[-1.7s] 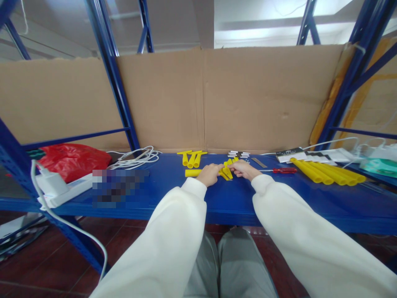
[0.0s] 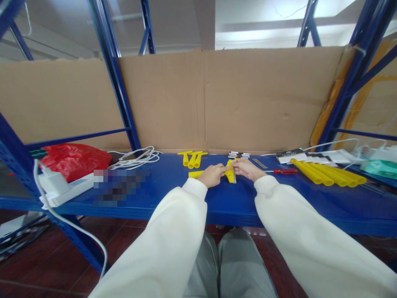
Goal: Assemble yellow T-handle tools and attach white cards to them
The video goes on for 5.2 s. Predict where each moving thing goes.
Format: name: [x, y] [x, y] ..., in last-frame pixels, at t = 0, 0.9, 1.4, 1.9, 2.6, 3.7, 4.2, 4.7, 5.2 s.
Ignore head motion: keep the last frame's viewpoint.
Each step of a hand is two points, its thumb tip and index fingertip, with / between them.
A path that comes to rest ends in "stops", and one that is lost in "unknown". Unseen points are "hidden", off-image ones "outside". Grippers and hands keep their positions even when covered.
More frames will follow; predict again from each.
right hand: [229, 164]/[229, 162] [227, 164]/[226, 160] [226, 164]/[225, 160] [250, 157]/[244, 154] [253, 166]/[246, 164] [237, 162]/[237, 163] [230, 165]/[229, 167] [230, 165]/[231, 164] [230, 162]/[233, 157]

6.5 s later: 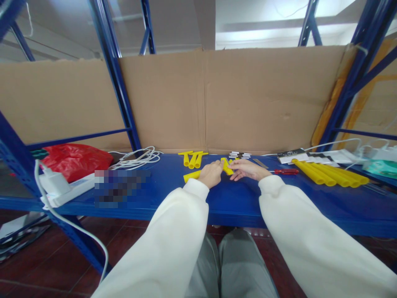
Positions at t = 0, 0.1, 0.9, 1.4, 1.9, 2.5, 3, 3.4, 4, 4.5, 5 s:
yellow T-handle scraper: [208, 172] [207, 171] [206, 171] [206, 172] [206, 169] [211, 173] [215, 175] [216, 179] stops
left hand: [217, 171]/[224, 161] [215, 170]/[221, 158] [216, 165]/[221, 160] [216, 166]/[222, 161] [216, 162]/[221, 154] unknown
right hand: [225, 167]/[228, 166] [233, 160]/[233, 161] [254, 166]/[247, 163] [254, 165]/[249, 165] [253, 165]/[252, 164] [248, 160]/[248, 160] [242, 160]/[241, 163] [228, 165]/[230, 167] [227, 166]/[231, 167] [227, 165]/[228, 164] [227, 165]/[230, 166]

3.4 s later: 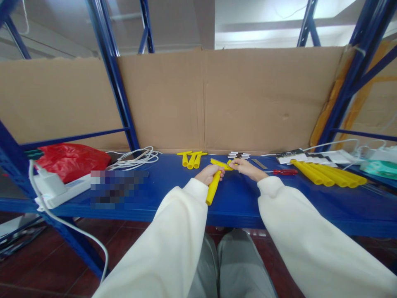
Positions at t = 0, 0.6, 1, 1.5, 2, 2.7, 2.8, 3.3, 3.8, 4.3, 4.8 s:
red-handled screwdriver: [274, 172] [274, 172] [274, 172] [274, 172] [274, 172] [270, 171] [271, 172] [266, 169] [257, 165] stops
right hand: [227, 165]/[229, 167] [226, 166]/[230, 167] [226, 165]/[227, 164] [226, 165]/[229, 166] [240, 156]/[240, 156] [270, 167]/[272, 171] [272, 172]/[274, 175] [268, 170]/[264, 171] [259, 165]/[256, 165] stops

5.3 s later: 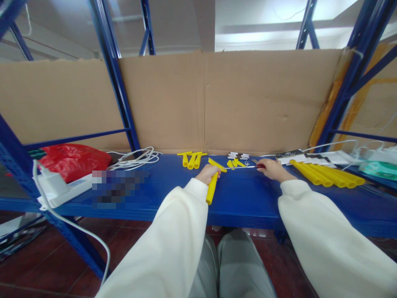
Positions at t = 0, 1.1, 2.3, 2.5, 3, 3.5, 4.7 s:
yellow T-handle scraper: [213, 180] [207, 178] stops
red-handled screwdriver: [256, 166] [244, 167] [244, 169] stops
left hand: [221, 171]/[221, 170] [212, 173]/[214, 170] [208, 172]/[210, 173] stops
right hand: [258, 166]/[255, 166] [249, 165]/[247, 167] [248, 171]/[250, 169] stops

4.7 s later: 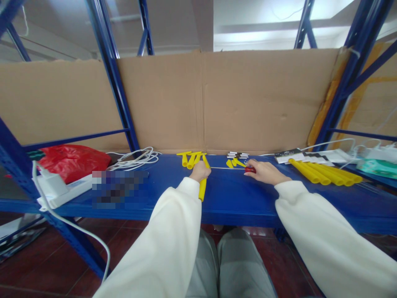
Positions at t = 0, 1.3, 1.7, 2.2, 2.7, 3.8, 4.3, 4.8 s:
red-handled screwdriver: [242, 169] [242, 169] [241, 168] [241, 168] [241, 169] [243, 168] [246, 170] [251, 171]
left hand: [207, 172]/[208, 172] [206, 172]/[207, 170] [206, 172]/[207, 171] [206, 171]/[207, 171] [207, 172]/[209, 171] [208, 171]/[210, 171] [213, 169]/[209, 159] [215, 173]/[213, 159]
right hand: [246, 170]/[247, 169] [245, 171]/[245, 170] [244, 170]/[246, 170] [245, 170]/[246, 170] [245, 170]/[246, 171] [246, 170]/[247, 172] [249, 170]/[250, 172] [254, 172]/[254, 173]

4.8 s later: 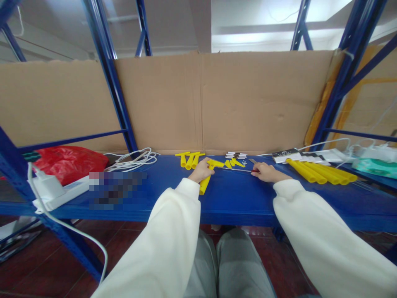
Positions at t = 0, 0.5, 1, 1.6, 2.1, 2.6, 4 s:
left hand: [214, 173]/[211, 159] [211, 176]/[216, 164] [214, 174]/[219, 169] [213, 172]/[221, 168] [215, 173]/[222, 169] [215, 173]/[224, 168] [217, 171]/[225, 167]
right hand: [252, 172]/[252, 173] [253, 172]/[253, 170] [251, 166]/[241, 165] [249, 165]/[242, 166] [251, 167]/[247, 170] [236, 163]/[237, 165] [226, 165]/[226, 159]

